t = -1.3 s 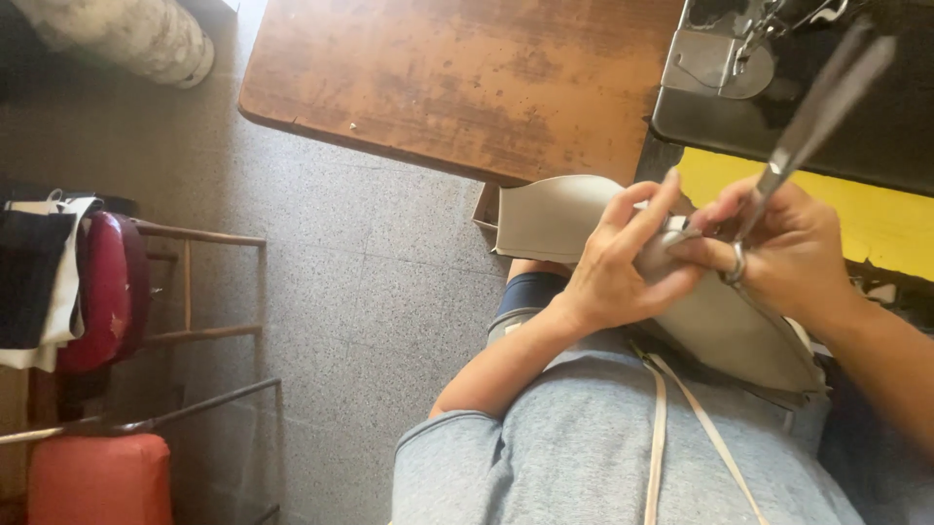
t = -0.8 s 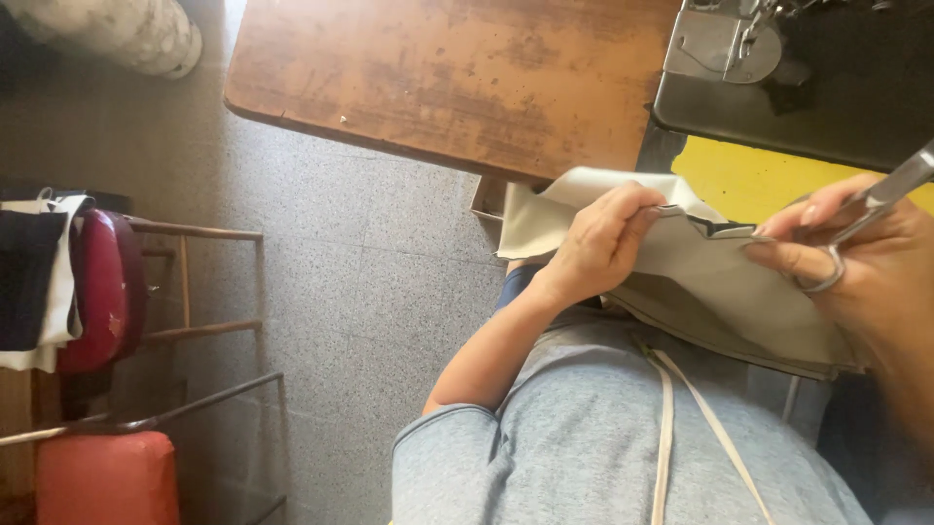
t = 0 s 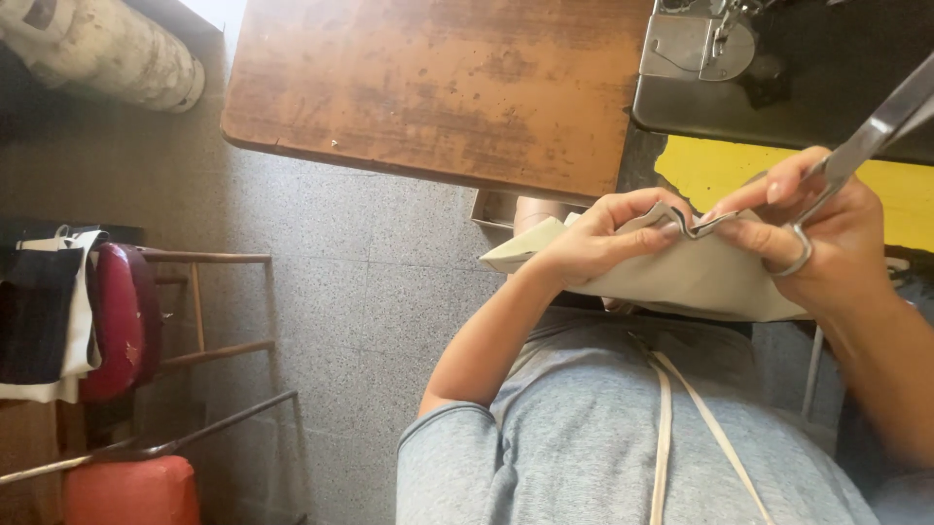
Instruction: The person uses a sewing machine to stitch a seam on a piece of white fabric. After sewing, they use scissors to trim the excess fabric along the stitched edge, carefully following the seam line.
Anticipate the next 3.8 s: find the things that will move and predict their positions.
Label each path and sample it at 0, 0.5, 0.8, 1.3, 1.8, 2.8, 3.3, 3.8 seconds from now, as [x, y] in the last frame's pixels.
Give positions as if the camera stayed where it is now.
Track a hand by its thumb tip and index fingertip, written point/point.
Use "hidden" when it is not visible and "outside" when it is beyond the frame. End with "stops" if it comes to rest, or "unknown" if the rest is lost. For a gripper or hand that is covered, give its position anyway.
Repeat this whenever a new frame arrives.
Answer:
off-white stitched fabric piece: [693, 274] [682, 291] [677, 295] [680, 290] [678, 282] [667, 293] [664, 293] [652, 287]
large metal scissors: [858, 150] [844, 182] [841, 203] [840, 248] [868, 277] [750, 257] [724, 253] [704, 246]
left hand: [673, 234]/[688, 233] [688, 244]/[697, 244] [684, 240]/[704, 204] [689, 239]/[696, 224] [689, 237]/[726, 211] [676, 247]/[691, 231] [668, 243]/[682, 231] [654, 236]/[664, 221]
right hand: [722, 229]/[774, 204] [713, 228]/[762, 207] [691, 219]/[767, 202] [704, 259]/[763, 243] [726, 250]/[802, 253] [751, 328]/[780, 269] [718, 306]/[773, 273] [690, 312]/[741, 260]

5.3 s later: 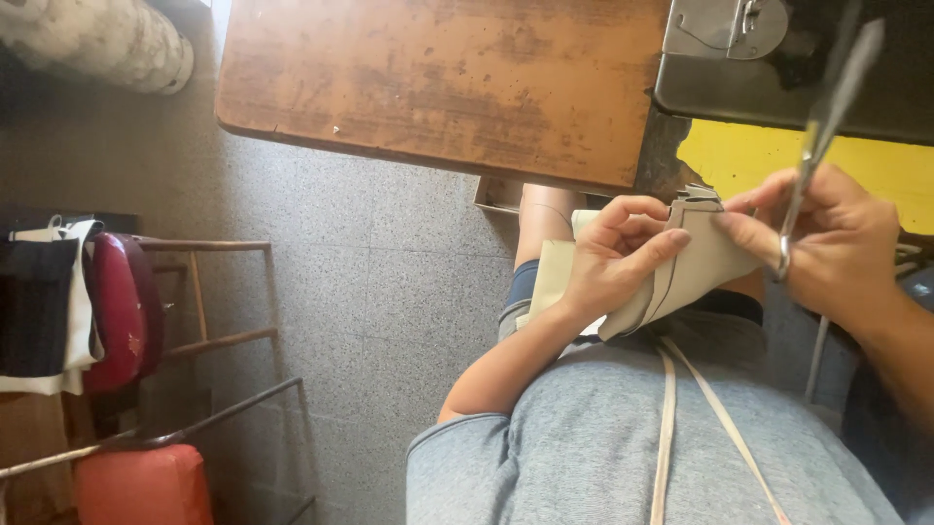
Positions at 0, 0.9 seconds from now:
off-white stitched fabric piece: [679, 274] [757, 290]
large metal scissors: [816, 139] outside
left hand: [681, 239]/[667, 220] [806, 307]/[845, 234]
right hand: [724, 225]/[744, 208] [830, 287]/[867, 282]

